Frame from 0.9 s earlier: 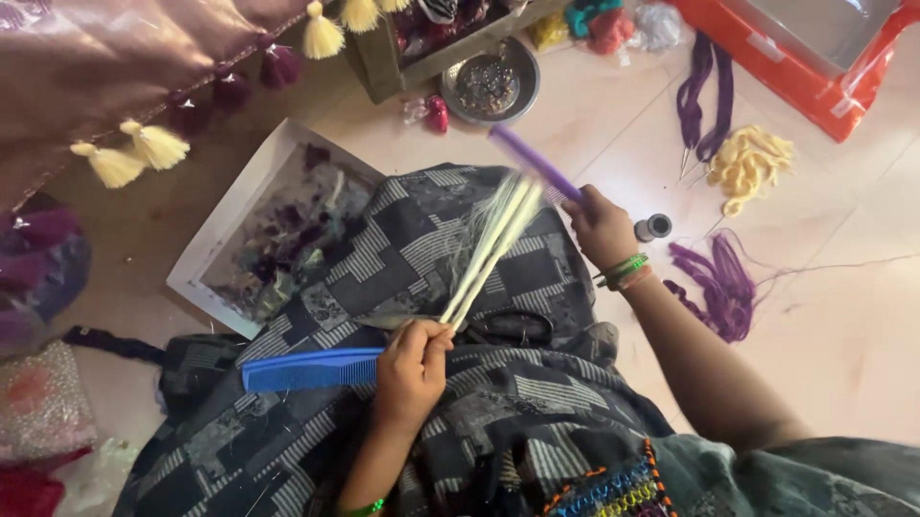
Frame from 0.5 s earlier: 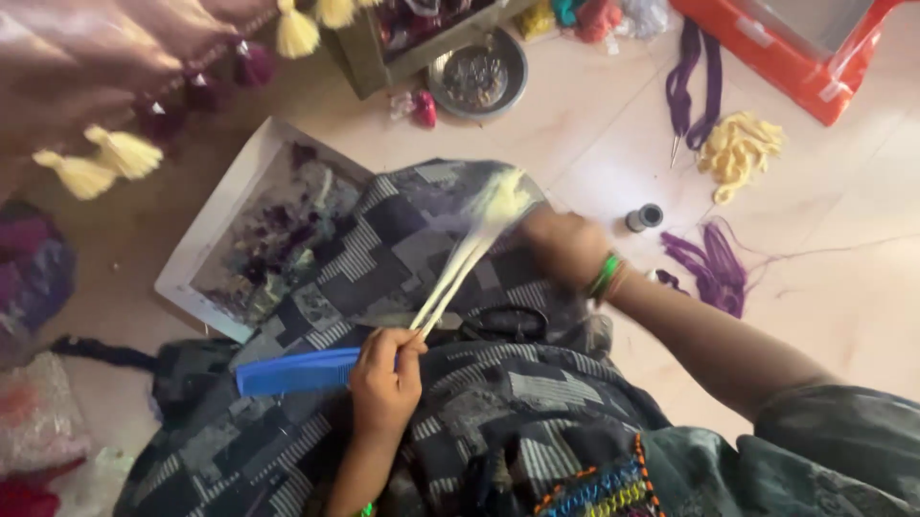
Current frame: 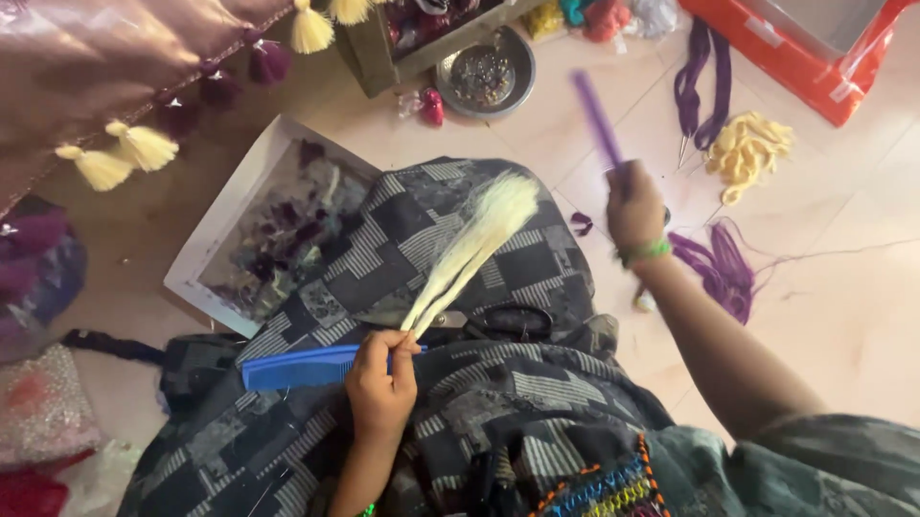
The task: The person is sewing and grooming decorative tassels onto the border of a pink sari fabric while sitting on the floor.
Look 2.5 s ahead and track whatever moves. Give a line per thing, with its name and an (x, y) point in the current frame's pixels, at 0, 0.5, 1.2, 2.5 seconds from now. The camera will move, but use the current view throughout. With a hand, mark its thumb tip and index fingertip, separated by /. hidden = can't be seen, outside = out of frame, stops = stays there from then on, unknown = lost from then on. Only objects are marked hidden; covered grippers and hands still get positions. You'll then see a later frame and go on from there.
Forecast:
purple comb: (599, 126) (600, 158) (601, 151) (480, 363)
left hand: (407, 341)/(406, 342) (412, 342)/(410, 344) (399, 343)/(397, 343) (338, 252)/(346, 243)
right hand: (610, 172)/(617, 181) (595, 198)/(598, 198) (602, 212)/(603, 204) (526, 289)/(505, 265)

